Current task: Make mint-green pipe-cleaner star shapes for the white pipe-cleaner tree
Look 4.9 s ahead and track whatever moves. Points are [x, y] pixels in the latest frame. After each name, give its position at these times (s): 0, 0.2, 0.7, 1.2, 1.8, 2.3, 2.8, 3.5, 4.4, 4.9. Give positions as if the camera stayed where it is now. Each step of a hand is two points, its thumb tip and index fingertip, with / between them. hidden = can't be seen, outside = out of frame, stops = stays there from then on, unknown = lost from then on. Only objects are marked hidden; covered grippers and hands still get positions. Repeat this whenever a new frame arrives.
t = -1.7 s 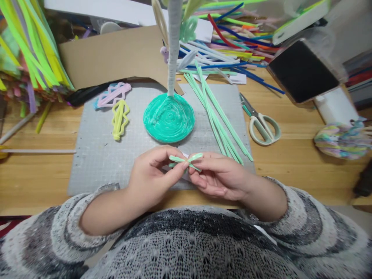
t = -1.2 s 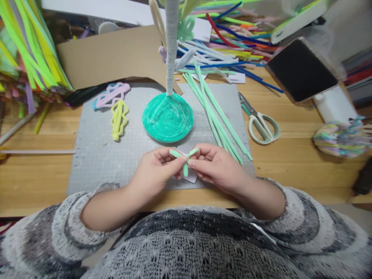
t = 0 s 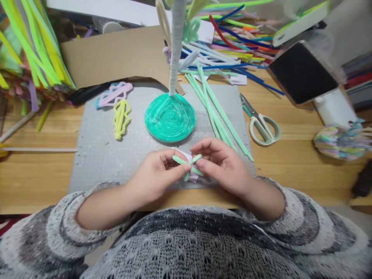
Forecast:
mint-green pipe-cleaner star: [190, 164] [189, 164] [188, 164] [186, 166] [186, 165] [187, 165] [188, 166] [181, 152] [183, 155] [188, 160]
left hand: [194, 166]/[191, 170] [194, 168]/[188, 170] [192, 165]/[186, 167] [193, 173]/[190, 174] [191, 168]/[181, 174] [190, 167]/[184, 173] [191, 168]/[184, 177] [185, 152]/[180, 158] [185, 153]/[179, 158] [191, 161]/[187, 165]
right hand: [192, 163]/[192, 154] [190, 165]/[193, 167] [192, 168]/[194, 174] [189, 162]/[196, 163] [185, 173]/[191, 170] [192, 169]/[193, 173] [192, 177]/[190, 178] [190, 171]/[195, 158] [197, 160]/[193, 159] [193, 165]/[188, 165]

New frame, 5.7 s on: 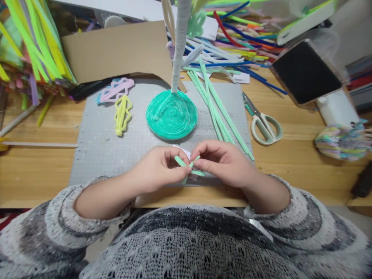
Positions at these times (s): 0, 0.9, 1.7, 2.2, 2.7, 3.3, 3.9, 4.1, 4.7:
mint-green pipe-cleaner star: [191, 167] [185, 159] [187, 163] [187, 165] [189, 165] [188, 166] [190, 165] [190, 165] [187, 159]
left hand: [195, 170]/[189, 170] [192, 162]/[185, 165] [193, 166]/[186, 168] [194, 172]/[186, 173] [194, 168]/[193, 172] [193, 170]/[191, 174] [195, 168]/[186, 169] [195, 168]/[186, 169] [190, 162]/[182, 166]
right hand: [193, 163]/[192, 160] [201, 166]/[192, 161] [191, 160]/[194, 163] [191, 170]/[191, 169] [199, 170]/[189, 167] [201, 173]/[190, 173] [194, 167]/[192, 171] [192, 168]/[191, 173] [196, 163]/[193, 166]

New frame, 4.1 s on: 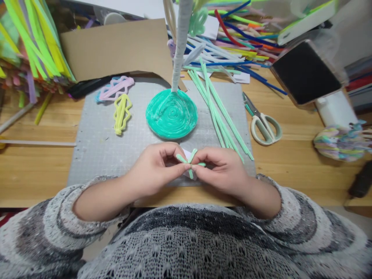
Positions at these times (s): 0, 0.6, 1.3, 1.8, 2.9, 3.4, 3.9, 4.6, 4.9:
mint-green pipe-cleaner star: [190, 164] [187, 158] [188, 157] [186, 166] [189, 170] [186, 166] [183, 150] [186, 159] [187, 153]
left hand: [195, 167]/[186, 168] [190, 161]/[182, 165] [192, 161]/[187, 164] [189, 172]/[182, 169] [192, 172]/[189, 175] [191, 170]/[182, 174] [187, 151]/[180, 151] [192, 161]/[182, 164] [189, 154]/[180, 156]
right hand: [192, 167]/[191, 172] [196, 162]/[193, 165] [193, 159]/[191, 162] [191, 169]/[188, 166] [196, 177]/[187, 177] [197, 169]/[194, 172] [195, 162]/[190, 144] [191, 158]/[195, 162] [192, 162]/[191, 156]

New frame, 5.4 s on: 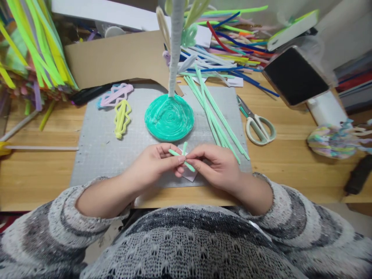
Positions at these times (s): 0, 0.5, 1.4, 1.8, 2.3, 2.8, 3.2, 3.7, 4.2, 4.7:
mint-green pipe-cleaner star: [184, 157] [186, 156] [187, 164] [188, 166] [187, 168] [188, 170] [187, 172] [187, 174] [188, 164] [185, 155]
left hand: [188, 159]/[183, 160] [185, 157]/[178, 161] [186, 165]/[185, 166] [183, 168]/[187, 169] [183, 170]/[186, 175] [185, 173]/[186, 175] [184, 174]/[183, 180] [184, 174]/[181, 183] [179, 162]/[184, 158] [181, 161]/[181, 159]
right hand: [188, 161]/[185, 163] [201, 153]/[196, 144] [192, 167]/[191, 167] [193, 167]/[191, 169] [191, 169]/[189, 168] [192, 172]/[189, 172] [192, 175]/[187, 176] [190, 175]/[188, 179] [192, 166]/[192, 168] [188, 160]/[188, 164]

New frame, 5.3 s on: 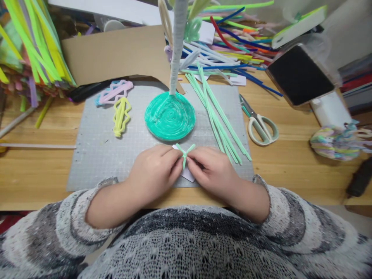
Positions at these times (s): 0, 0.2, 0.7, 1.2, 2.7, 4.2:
mint-green pipe-cleaner star: [185, 155] [186, 156] [187, 163] [188, 161] [186, 157] [187, 145]
left hand: [181, 160]/[179, 160] [183, 161]/[177, 169] [185, 170]/[179, 179] [184, 162]/[184, 164] [183, 161]/[180, 167] [189, 143]/[181, 139]
right hand: [188, 160]/[188, 167] [188, 160]/[190, 169] [188, 171]/[192, 181] [198, 160]/[194, 156] [189, 162]/[188, 168] [190, 146]/[190, 142]

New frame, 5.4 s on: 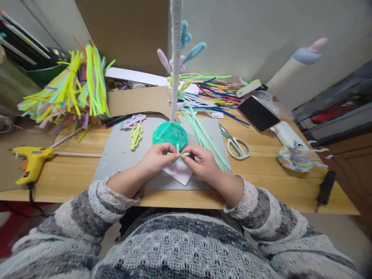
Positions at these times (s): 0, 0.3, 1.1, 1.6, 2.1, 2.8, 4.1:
mint-green pipe-cleaner star: [179, 154] [178, 152] [180, 154] [177, 149] [172, 145] [165, 138] [181, 150]
small white paper card: [179, 170] [179, 170] [179, 170] [179, 170] [179, 170] [175, 170] [229, 134]
left hand: [181, 156]/[175, 158] [179, 150]/[173, 154] [182, 156]/[177, 157] [178, 150]/[172, 151] [173, 146]/[168, 148] [167, 140]/[161, 144] [182, 152]/[179, 150]
right hand: [182, 156]/[181, 156] [182, 151]/[182, 151] [184, 148]/[184, 152] [183, 153]/[183, 153] [193, 140]/[196, 146] [178, 180]/[176, 166] [181, 154]/[181, 157]

